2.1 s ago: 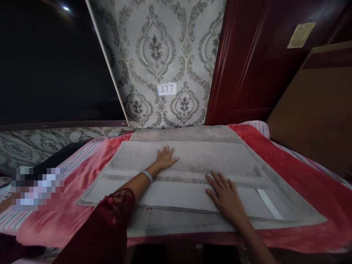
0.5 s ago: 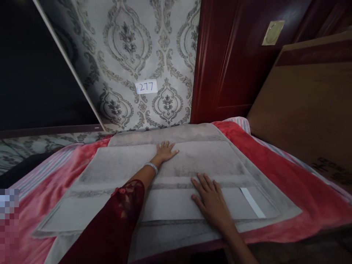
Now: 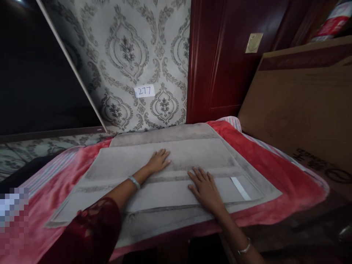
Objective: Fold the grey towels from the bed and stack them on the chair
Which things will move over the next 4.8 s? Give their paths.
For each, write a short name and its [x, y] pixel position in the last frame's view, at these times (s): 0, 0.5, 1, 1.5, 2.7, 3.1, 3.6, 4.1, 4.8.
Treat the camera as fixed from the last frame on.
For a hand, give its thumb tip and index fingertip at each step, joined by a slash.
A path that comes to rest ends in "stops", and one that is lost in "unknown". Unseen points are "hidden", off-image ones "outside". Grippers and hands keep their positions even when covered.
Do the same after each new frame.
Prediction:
left hand: [169, 161]/[168, 152] [163, 178]/[166, 166] [163, 179]/[166, 166] [162, 177]/[166, 165] [162, 176]/[166, 165] [162, 176]/[165, 165] [161, 177]/[165, 165] [161, 176]/[166, 165] [161, 173]/[162, 163]
right hand: [190, 185]/[187, 173] [173, 165]/[174, 155] [174, 147]/[175, 142] [178, 153]/[180, 147] [191, 146]/[192, 141] [206, 155]/[208, 148] [204, 142]/[208, 138] [205, 140]/[209, 137] [193, 164]/[194, 154]

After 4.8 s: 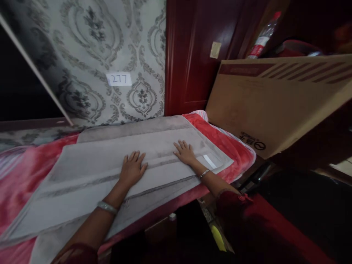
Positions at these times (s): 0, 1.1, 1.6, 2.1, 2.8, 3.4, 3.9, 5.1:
grey towel with white label: [137, 167] [153, 165] [150, 165] [161, 162] [169, 160] [172, 160] [168, 161] [167, 161]
left hand: [145, 163]/[145, 154] [51, 185]/[49, 186] [50, 187]/[43, 187] [88, 154]/[89, 148] [136, 151]/[138, 147] [152, 157]/[152, 154] [115, 168]/[113, 169] [117, 173]/[115, 168]
right hand: [174, 152]/[174, 144] [176, 154]/[175, 147] [176, 154]/[175, 147] [175, 154]/[174, 147] [175, 153]/[174, 146] [175, 153]/[174, 146] [163, 149]/[163, 153] [158, 148]/[159, 151]

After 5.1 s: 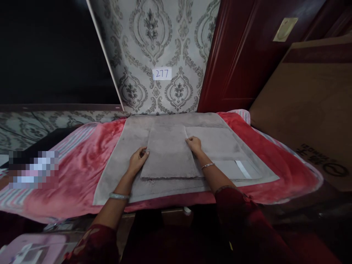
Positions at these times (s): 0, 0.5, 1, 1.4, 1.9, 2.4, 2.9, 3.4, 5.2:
grey towel with white label: [194, 153] [193, 153] [194, 153] [194, 153] [193, 153] [193, 151] [193, 151] [193, 151] [177, 150]
right hand: [186, 140]/[186, 143] [186, 140]/[186, 143] [187, 140]/[186, 143] [187, 140]/[187, 143] [178, 141]/[180, 133] [171, 149]/[172, 140] [170, 148]/[172, 139] [180, 147]/[179, 139] [180, 137]/[177, 131]

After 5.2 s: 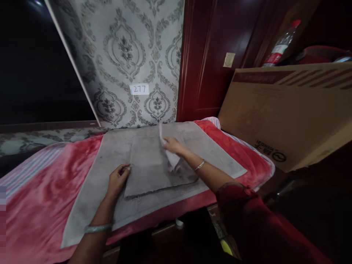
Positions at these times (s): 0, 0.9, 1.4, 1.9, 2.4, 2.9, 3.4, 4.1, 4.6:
grey towel with white label: [161, 161] [151, 165] [157, 164] [161, 163] [159, 161] [158, 161] [159, 162] [156, 163] [156, 163]
left hand: [130, 168]/[130, 166] [130, 170]/[132, 167] [132, 167]/[134, 170] [142, 155]/[140, 159] [138, 156]/[138, 158] [139, 156]/[138, 157] [138, 156]/[135, 149] [151, 162]/[146, 153] [149, 161]/[145, 153]
right hand: [163, 148]/[159, 143] [136, 169]/[136, 165] [182, 156]/[179, 153] [185, 160]/[182, 158] [180, 160]/[180, 158] [179, 159]/[180, 156] [179, 159]/[180, 153] [159, 163]/[159, 153] [152, 164]/[151, 155]

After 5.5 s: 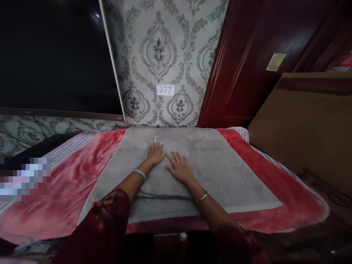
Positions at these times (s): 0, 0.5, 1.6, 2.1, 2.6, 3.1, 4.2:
grey towel with white label: [169, 167] [170, 167] [140, 190] [138, 192] [155, 173] [174, 177] [173, 177]
left hand: [165, 152]/[163, 146] [145, 172]/[143, 166] [109, 193]/[107, 189] [106, 197]/[104, 194] [121, 161]/[119, 151] [149, 163]/[145, 161] [161, 160]/[154, 152]
right hand: [167, 166]/[167, 156] [172, 166]/[170, 156] [197, 161]/[195, 158] [166, 156]/[167, 156] [193, 147]/[192, 145] [205, 170]/[205, 174] [184, 164]/[188, 155]

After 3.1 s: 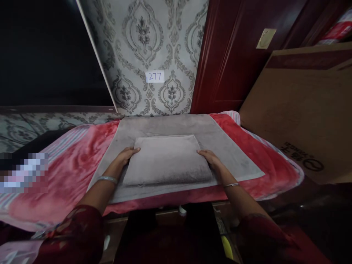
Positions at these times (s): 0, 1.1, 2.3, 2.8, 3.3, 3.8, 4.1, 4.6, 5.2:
left hand: [143, 150]/[139, 149] [155, 147]/[148, 140] [184, 167]/[181, 155] [166, 167]/[162, 155] [143, 158]/[139, 151] [166, 146]/[163, 138] [152, 142]/[148, 138] [147, 144]/[140, 139] [166, 162]/[162, 151]
right hand: [196, 152]/[197, 156] [178, 149]/[181, 141] [188, 157]/[189, 149] [189, 158]/[189, 149] [188, 154]/[189, 146] [179, 144]/[180, 138] stops

